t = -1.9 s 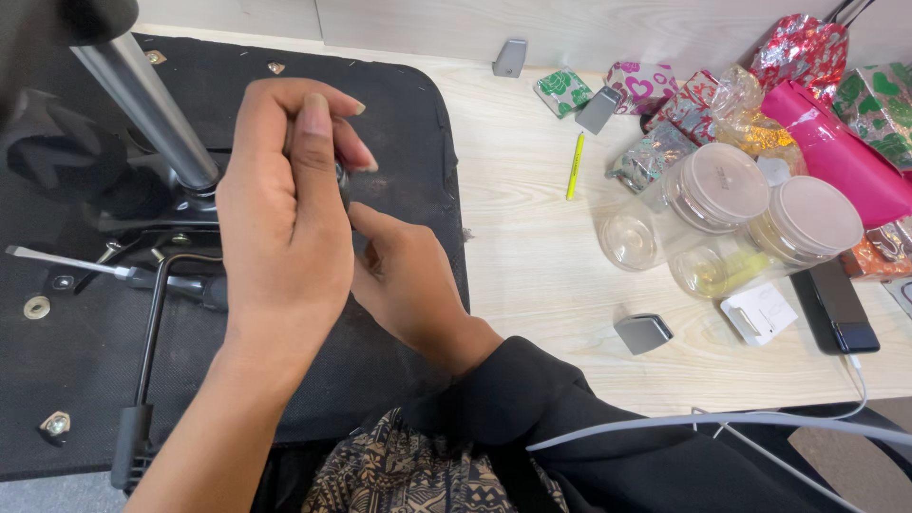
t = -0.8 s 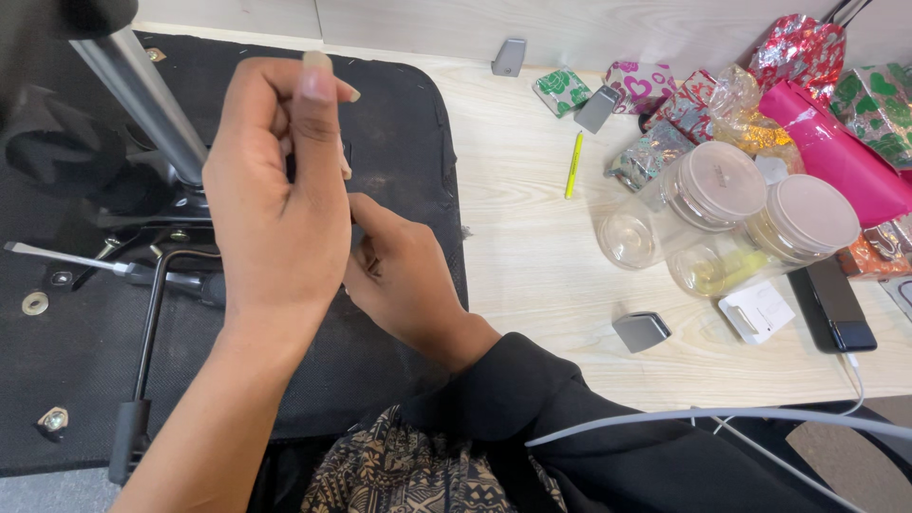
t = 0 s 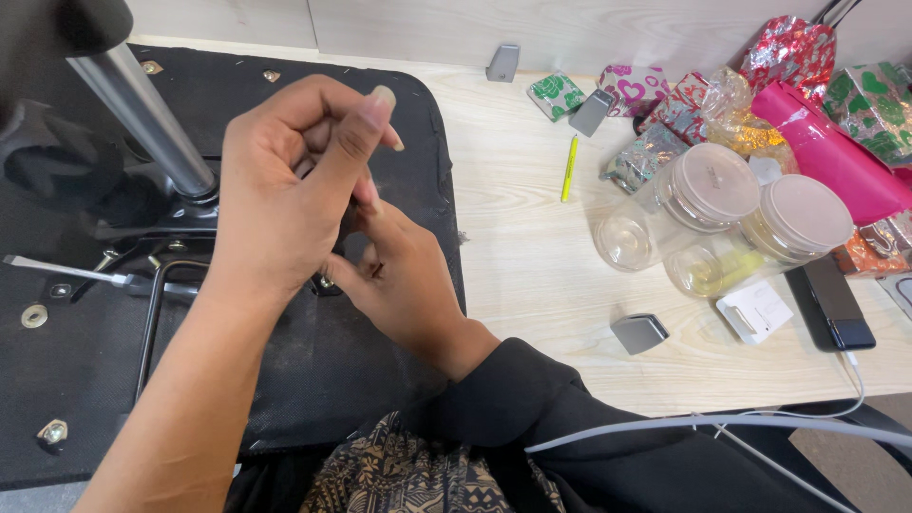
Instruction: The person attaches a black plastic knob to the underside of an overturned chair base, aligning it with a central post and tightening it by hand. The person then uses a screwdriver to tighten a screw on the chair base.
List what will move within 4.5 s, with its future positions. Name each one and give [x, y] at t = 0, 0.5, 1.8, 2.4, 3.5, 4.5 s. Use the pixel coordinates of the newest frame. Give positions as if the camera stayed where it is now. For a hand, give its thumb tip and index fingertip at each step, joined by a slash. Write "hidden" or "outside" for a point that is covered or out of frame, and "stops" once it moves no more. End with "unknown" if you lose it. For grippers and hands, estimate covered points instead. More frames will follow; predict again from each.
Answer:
screwdriver with glossy black rounded handle: [314, 174] [324, 193] [304, 184] [302, 180] [322, 191] [314, 182]
left hand: [382, 107]/[384, 148] [362, 131]/[352, 142] [341, 126]/[326, 137] [343, 104]/[346, 134] [343, 124]/[331, 137] [255, 88]/[330, 146]
right hand: [323, 265]/[334, 203] [334, 249]/[341, 228] [327, 267]/[328, 240] [333, 255]/[326, 225] [338, 250]/[347, 227] [320, 251]/[325, 214]

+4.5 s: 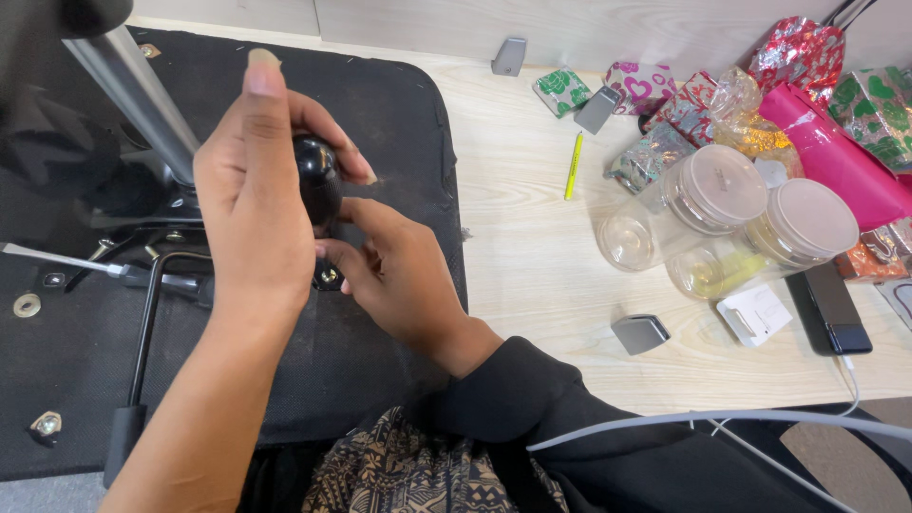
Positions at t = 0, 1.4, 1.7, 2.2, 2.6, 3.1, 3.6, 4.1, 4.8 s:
screwdriver with glossy black rounded handle: [315, 180] [316, 193] [316, 198] [294, 181] [276, 187] [302, 185] [316, 179] [312, 180] [313, 165]
left hand: [257, 83]/[332, 143] [328, 118]/[351, 206] [348, 114]/[343, 211] [322, 108]/[327, 161] [296, 117]/[317, 194] [348, 132]/[325, 169] [366, 112]/[363, 208] [373, 96]/[346, 173] [398, 129]/[358, 152]
right hand: [319, 250]/[324, 212] [338, 261]/[331, 234] [327, 258]/[324, 227] [334, 259]/[324, 212] [320, 264]/[309, 215] [329, 251]/[321, 206] [326, 258]/[335, 212] [332, 256]/[329, 215] [325, 242]/[320, 198]

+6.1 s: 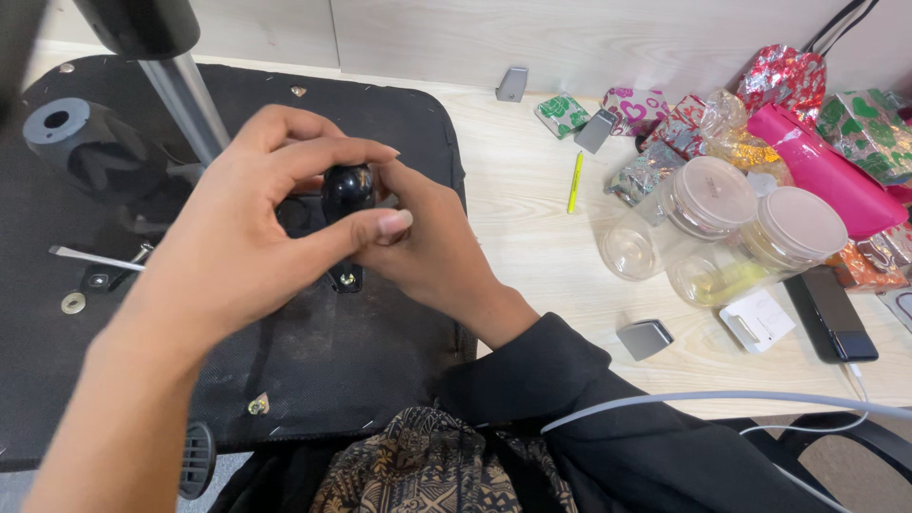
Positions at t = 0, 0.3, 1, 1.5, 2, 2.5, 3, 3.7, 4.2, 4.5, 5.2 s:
screwdriver with glossy black rounded handle: [348, 197] [332, 184] [334, 198] [332, 197] [328, 186] [315, 206] [316, 201] [302, 199] [309, 191] [303, 194] [316, 193]
left hand: [396, 227]/[384, 156] [371, 191]/[332, 155] [383, 217]/[345, 143] [369, 209]/[317, 175] [339, 201]/[325, 153] [382, 226]/[310, 169] [349, 212]/[287, 161] [345, 198]/[280, 165] [327, 207]/[319, 134] [348, 206]/[304, 142] [366, 213]/[318, 160]
right hand: [329, 238]/[350, 186] [333, 230]/[340, 187] [329, 239]/[333, 199] [332, 237]/[329, 186] [334, 243]/[337, 183] [336, 243]/[332, 208] [320, 241]/[338, 203] [314, 252]/[321, 196] [313, 240]/[322, 175] [324, 244]/[325, 184] [306, 245]/[336, 195]

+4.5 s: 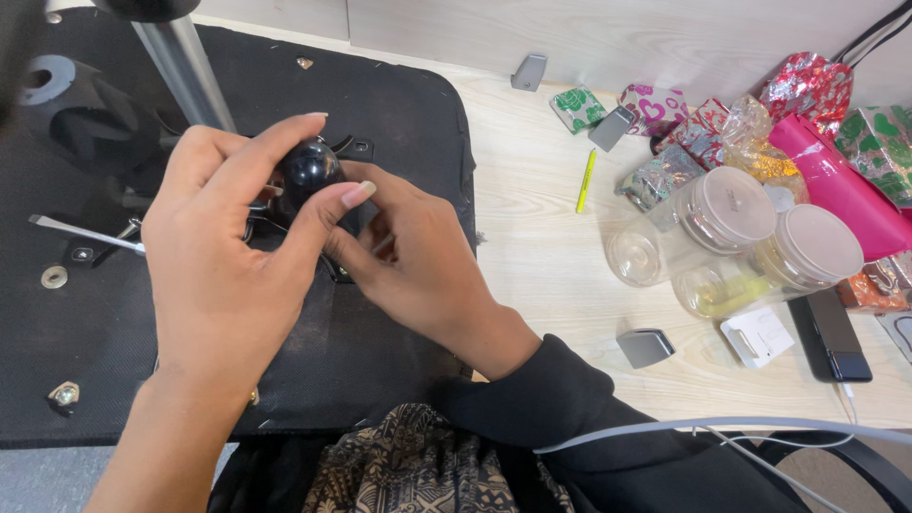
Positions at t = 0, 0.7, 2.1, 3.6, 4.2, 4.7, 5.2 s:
screwdriver with glossy black rounded handle: [309, 181] [324, 183] [302, 194] [260, 184] [266, 185] [281, 184] [289, 181]
left hand: [357, 198]/[313, 125] [377, 208]/[329, 147] [335, 205]/[319, 146] [277, 193]/[253, 126] [295, 181]/[278, 119] [314, 187]/[303, 102] [327, 191]/[269, 140]
right hand: [328, 235]/[333, 171] [310, 237]/[344, 184] [306, 225]/[348, 200] [278, 229]/[291, 122] [292, 235]/[292, 156] [282, 218]/[277, 137] [295, 213]/[319, 172]

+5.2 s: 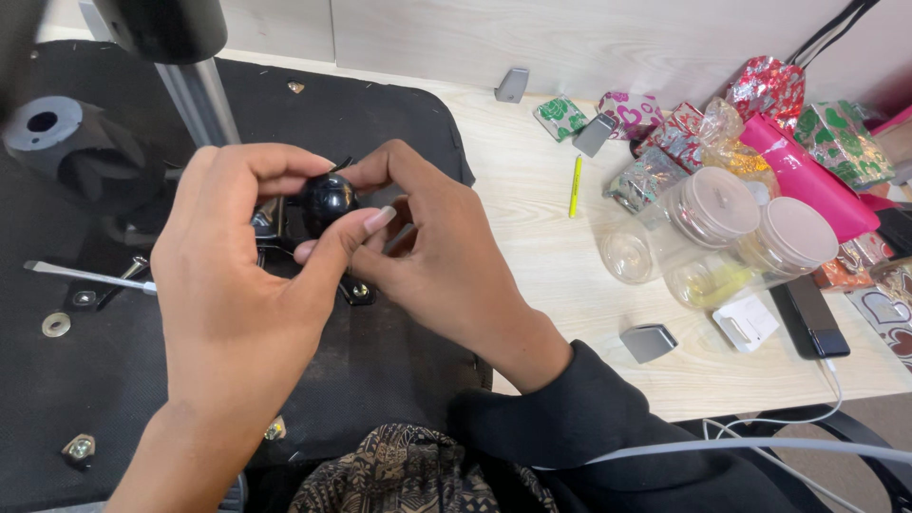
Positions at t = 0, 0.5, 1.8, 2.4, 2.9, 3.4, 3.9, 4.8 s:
left hand: [372, 212]/[315, 165] [348, 200]/[339, 141] [350, 193]/[333, 137] [379, 207]/[338, 163] [335, 183]/[333, 136] [373, 211]/[347, 187] [338, 200]/[333, 125] [376, 216]/[323, 135]
right hand: [333, 236]/[351, 192] [339, 232]/[324, 153] [326, 239]/[338, 161] [332, 237]/[337, 175] [329, 241]/[331, 145] [316, 248]/[344, 192] [333, 231]/[343, 163] [361, 223]/[336, 160]

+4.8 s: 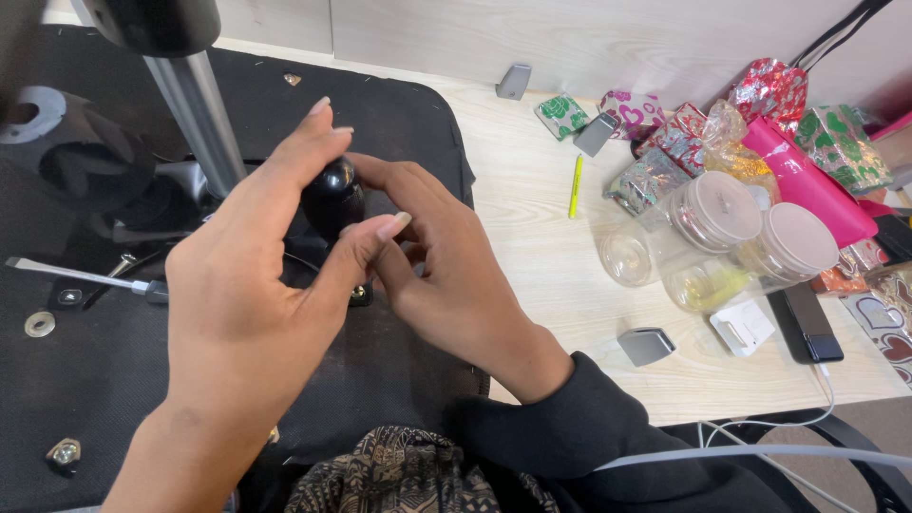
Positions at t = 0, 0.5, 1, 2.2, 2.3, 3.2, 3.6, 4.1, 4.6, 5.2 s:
screwdriver with glossy black rounded handle: [332, 195] [334, 202] [337, 192] [345, 192] [338, 187] [337, 183] [345, 200] [339, 189] [357, 210] [344, 202]
left hand: [385, 222]/[333, 137] [386, 209]/[353, 150] [352, 188]/[352, 128] [379, 208]/[344, 139] [368, 195]/[345, 148] [358, 197]/[346, 125] [394, 220]/[364, 157] [367, 194]/[337, 120] [416, 231]/[379, 167] [375, 213]/[370, 160]
right hand: [367, 226]/[343, 161] [346, 245]/[358, 172] [340, 243]/[345, 151] [340, 233]/[353, 174] [335, 234]/[343, 155] [348, 238]/[356, 163] [353, 230]/[369, 185] [339, 241]/[351, 155] [329, 250]/[389, 196] [336, 238]/[363, 178]

